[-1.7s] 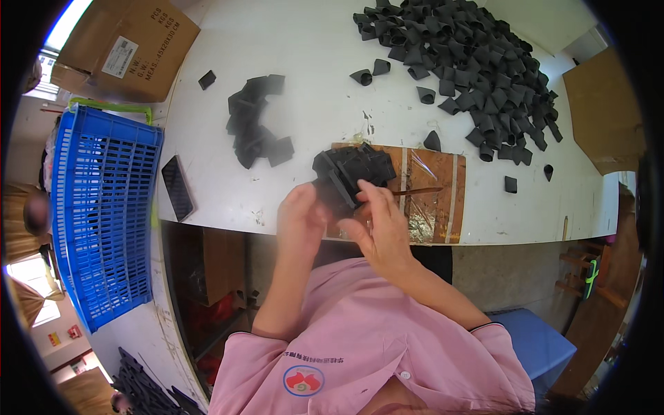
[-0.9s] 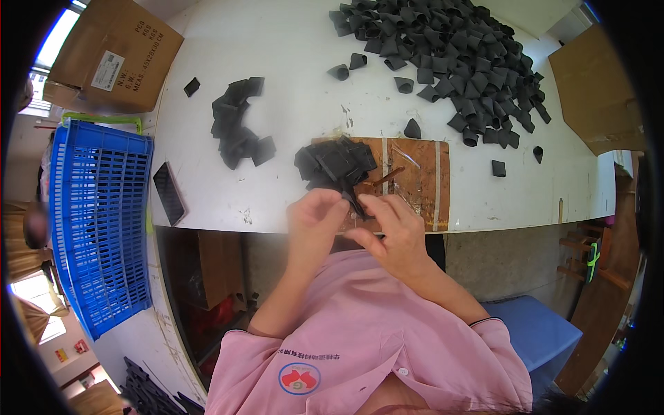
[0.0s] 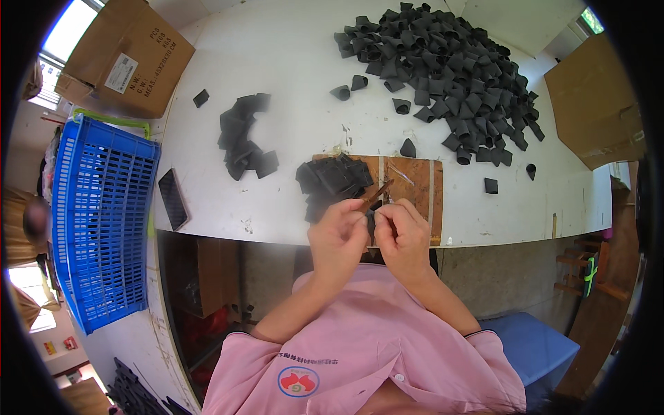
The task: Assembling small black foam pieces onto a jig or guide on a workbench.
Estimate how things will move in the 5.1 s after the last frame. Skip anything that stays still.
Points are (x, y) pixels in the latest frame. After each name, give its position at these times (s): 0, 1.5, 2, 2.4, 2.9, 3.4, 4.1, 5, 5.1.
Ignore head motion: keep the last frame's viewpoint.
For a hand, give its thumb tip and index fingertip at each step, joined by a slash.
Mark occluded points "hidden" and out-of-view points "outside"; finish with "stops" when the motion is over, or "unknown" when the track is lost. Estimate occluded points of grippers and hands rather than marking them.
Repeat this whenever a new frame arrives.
small black foam sleeve: (370, 221) (377, 187) (393, 191) (363, 183) (391, 182) (398, 153) hidden hidden hidden
left hand: (361, 218)/(362, 208) (349, 187)/(362, 169) (383, 188)/(384, 176) (335, 184)/(338, 178) (379, 192)/(377, 171) (325, 276)/(306, 272) (319, 196)/(332, 186) (364, 221)/(362, 221) (362, 219)/(360, 219)
right hand: (379, 219)/(382, 215) (390, 165)/(390, 187) (382, 201)/(399, 175) (385, 195)/(394, 184) (397, 191)/(403, 177) (408, 149)/(404, 147) (400, 213)/(395, 217) (373, 222)/(379, 211) (379, 218)/(385, 214)

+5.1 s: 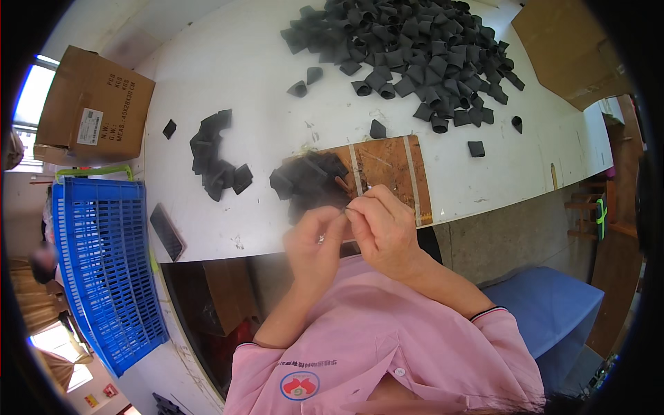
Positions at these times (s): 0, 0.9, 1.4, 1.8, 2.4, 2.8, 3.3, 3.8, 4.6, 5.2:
small black foam sleeve: hidden (353, 214) (350, 210) (349, 207) (350, 188) (318, 182) (340, 180) (326, 187) (337, 180) (340, 179)
left hand: (338, 216)/(336, 216) (342, 217)/(340, 218) (340, 213)/(334, 202) (330, 202)/(327, 184) (333, 182)/(329, 168) (285, 185)/(295, 179) (329, 192)/(320, 181) (320, 196)/(314, 196) (333, 187)/(328, 180) (329, 182)/(323, 171)
right hand: (352, 212)/(357, 208) (361, 211)/(366, 205) (358, 203)/(359, 202) (357, 191)/(358, 210) (342, 204)/(357, 167) (334, 192)/(339, 171) (346, 189)/(350, 174) (339, 195)/(346, 181) (343, 191)/(342, 177) (345, 187)/(358, 182)

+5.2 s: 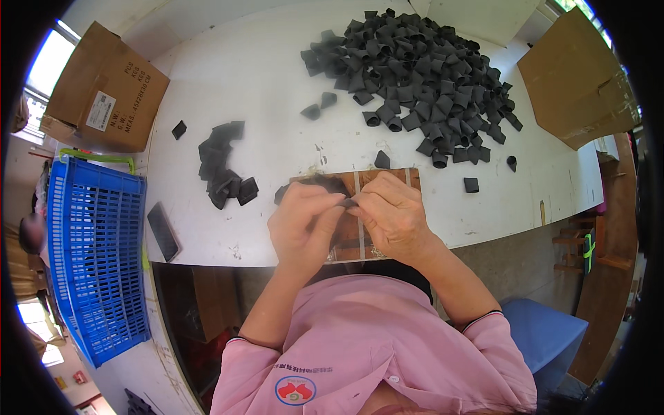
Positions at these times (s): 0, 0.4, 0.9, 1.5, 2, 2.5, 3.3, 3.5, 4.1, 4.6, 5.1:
small black foam sleeve: hidden hidden (353, 234) (362, 220) (357, 231) (348, 227) (327, 202) (336, 212) (369, 157) hidden hidden
small black foam sleeve: hidden hidden hidden hidden hidden hidden hidden hidden hidden (329, 232) (349, 235)
left hand: (336, 206)/(332, 195) (331, 210)/(329, 199) (342, 239)/(343, 229) (353, 238)/(352, 237) (346, 230)/(343, 220) (322, 225)/(332, 206) (306, 205)/(310, 199) (312, 215)/(314, 210) (320, 218)/(312, 208) (332, 254)/(334, 244) (326, 243)/(329, 242)
right hand: (351, 211)/(363, 208) (381, 189)/(375, 193) (352, 242)/(352, 239) (372, 225)/(374, 220) (366, 226)/(368, 221) (358, 204)/(361, 223) (345, 216)/(357, 202) (353, 217)/(362, 210) (392, 159)/(388, 175) (349, 246)/(355, 245) (358, 246)/(358, 237)

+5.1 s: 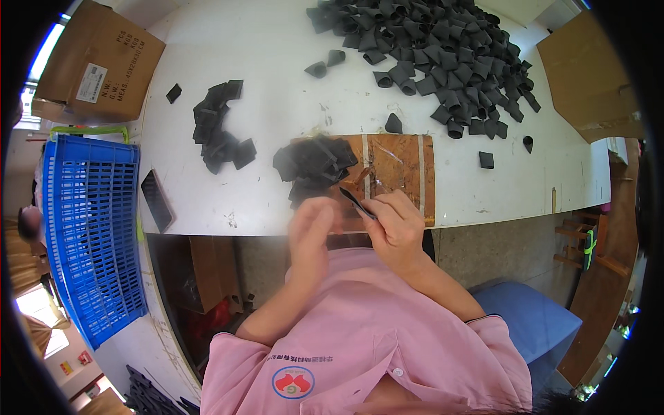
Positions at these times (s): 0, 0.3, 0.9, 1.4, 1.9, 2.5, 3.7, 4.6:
small black foam sleeve: (357, 203) (354, 207) (356, 193) (362, 205) (354, 180) (346, 182) hidden hidden
left hand: (330, 211)/(334, 210) (334, 204)/(338, 209) (347, 198)/(342, 195) (342, 193)/(341, 178) (345, 170)/(340, 136) (311, 175)/(322, 176) (333, 218)/(331, 208) (342, 209)/(344, 210)
right hand: (366, 217)/(367, 206) (372, 216)/(372, 202) (369, 199)/(372, 192) (376, 192)/(375, 205) (372, 171)/(382, 157) (371, 186)/(376, 179) (353, 206)/(346, 208) (357, 214)/(360, 210)

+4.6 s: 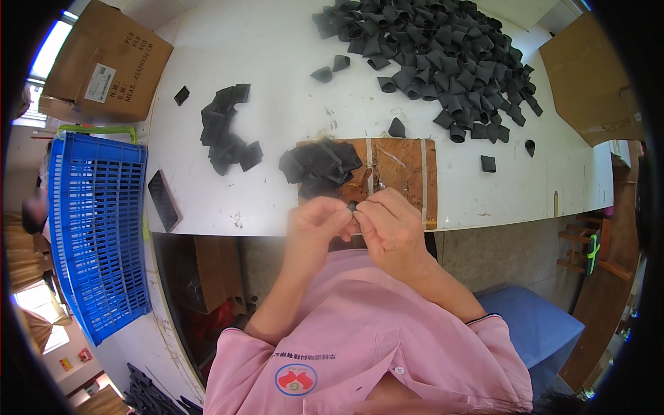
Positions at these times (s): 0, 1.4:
small black foam sleeve: (352, 207) (364, 187)
left hand: (346, 210)/(348, 211) (334, 187)/(339, 164)
right hand: (360, 215)/(363, 211) (376, 161)/(375, 182)

